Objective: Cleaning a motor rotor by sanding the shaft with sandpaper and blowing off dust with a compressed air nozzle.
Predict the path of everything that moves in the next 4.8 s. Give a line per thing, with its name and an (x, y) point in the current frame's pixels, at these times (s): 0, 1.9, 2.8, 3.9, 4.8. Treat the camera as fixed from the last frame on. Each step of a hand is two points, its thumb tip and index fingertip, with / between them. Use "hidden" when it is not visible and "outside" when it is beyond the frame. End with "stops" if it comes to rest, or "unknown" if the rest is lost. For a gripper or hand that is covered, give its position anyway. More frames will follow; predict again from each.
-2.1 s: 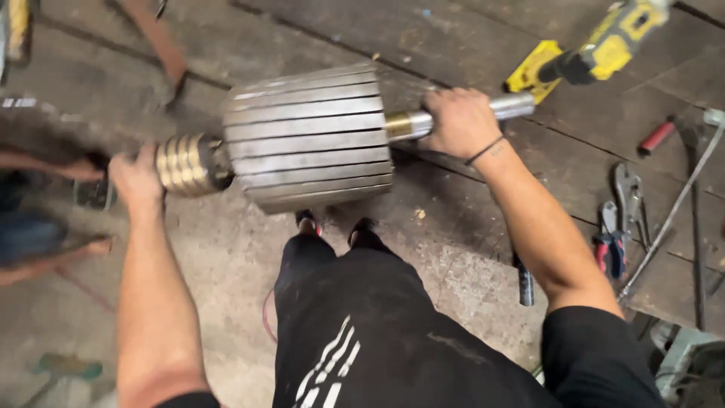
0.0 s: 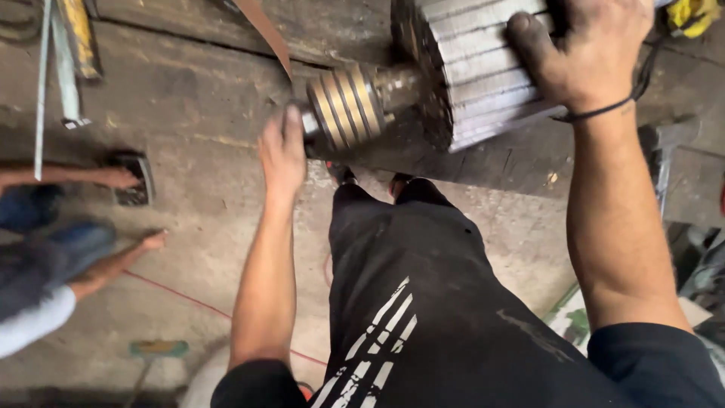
slotted steel motor rotor with brass rings: (476, 68) (501, 143) (482, 181) (490, 187) (488, 185)
left hand: (291, 111)/(301, 106) (439, 205)/(433, 190) (456, 224)/(452, 194) (455, 280)/(454, 222) (455, 260)/(448, 216)

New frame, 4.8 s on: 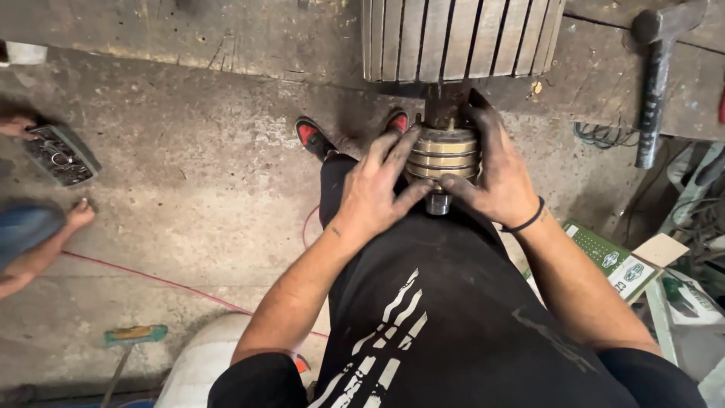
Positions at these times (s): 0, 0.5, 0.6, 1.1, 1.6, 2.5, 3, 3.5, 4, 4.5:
left hand: (427, 187)/(414, 130) (365, 168)/(348, 146) (354, 168)/(345, 153) (291, 161)/(296, 164) (293, 171)/(301, 175) (297, 173)/(302, 176) (304, 174)/(305, 175) (306, 179)/(304, 176) (309, 174)/(306, 171) (456, 111)/(435, 97)
right hand: (437, 184)/(466, 109) (456, 178)/(470, 118) (458, 180)/(474, 120) (477, 159)/(469, 123) (495, 146)/(475, 128) (469, 151)/(484, 110) (478, 133)/(475, 105) (436, 92)/(433, 92) (447, 91)/(436, 91) (463, 100)/(456, 88)

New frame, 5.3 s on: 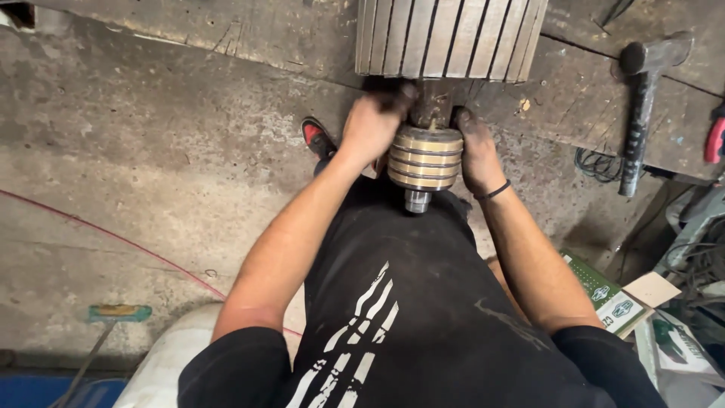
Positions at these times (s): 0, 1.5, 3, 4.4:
slotted steel motor rotor with brass rings: (446, 54) (474, 19) (490, 60) outside
left hand: (422, 102)/(419, 106) (409, 129)/(384, 114) (470, 69)/(515, 15) outside
right hand: (455, 109)/(439, 111) (446, 136)/(451, 105) (394, 336)/(391, 330) (480, 73)/(567, 3)

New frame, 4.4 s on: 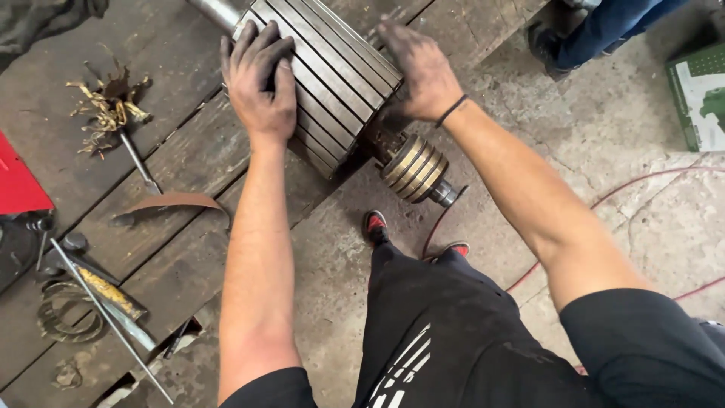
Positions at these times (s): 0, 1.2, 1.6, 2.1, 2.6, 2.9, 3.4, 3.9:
slotted steel motor rotor with brass rings: (326, 85) (299, 85) (409, 142) hidden hidden hidden hidden hidden
left hand: (284, 60)/(290, 45) (295, 68)/(292, 54) (471, 215)/(475, 193) (466, 302)/(447, 299) (687, 183)/(670, 179) outside (661, 313)/(644, 316) outside
right hand: (388, 105)/(379, 32) outside (573, 336)/(568, 330) (656, 366)/(645, 360) outside outside outside (691, 269)/(672, 257)

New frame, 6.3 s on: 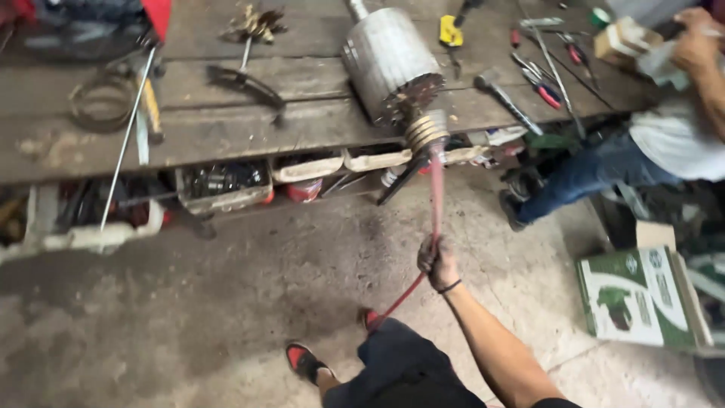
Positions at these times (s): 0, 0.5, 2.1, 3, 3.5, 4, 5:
red air hose: (431, 261) (470, 274) (451, 323) hidden hidden hidden (510, 332)
long thin metal air nozzle: (557, 79) (557, 79) (557, 79) (557, 79) (555, 38) (706, 65) (372, 250)
left hand: (181, 379)/(185, 373) (224, 351)/(225, 344) (370, 243)/(367, 237) (552, 121)/(550, 111) (565, 94)/(567, 96) (722, 115)/outside (454, 306)/(447, 293)
right hand: (440, 234)/(426, 254) (488, 257)/(464, 261) (515, 318)/(479, 313) unknown

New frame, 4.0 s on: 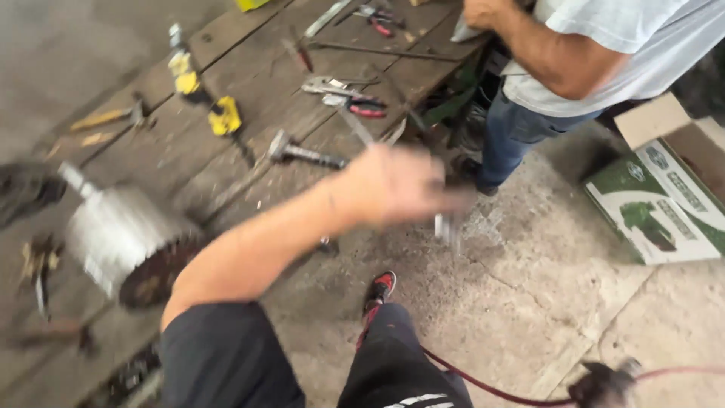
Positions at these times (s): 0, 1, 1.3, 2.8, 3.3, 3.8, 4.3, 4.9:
slotted steel motor rotor with brass rings: (134, 244) (134, 244) (134, 244) (134, 244) (134, 244) (134, 244) (134, 244) (182, 263)
long thin metal air nozzle: (368, 138) outside outside outside outside outside outside (349, 297)
left hand: (441, 181)/(468, 185) outside outside outside outside outside outside (231, 324)/(199, 317)

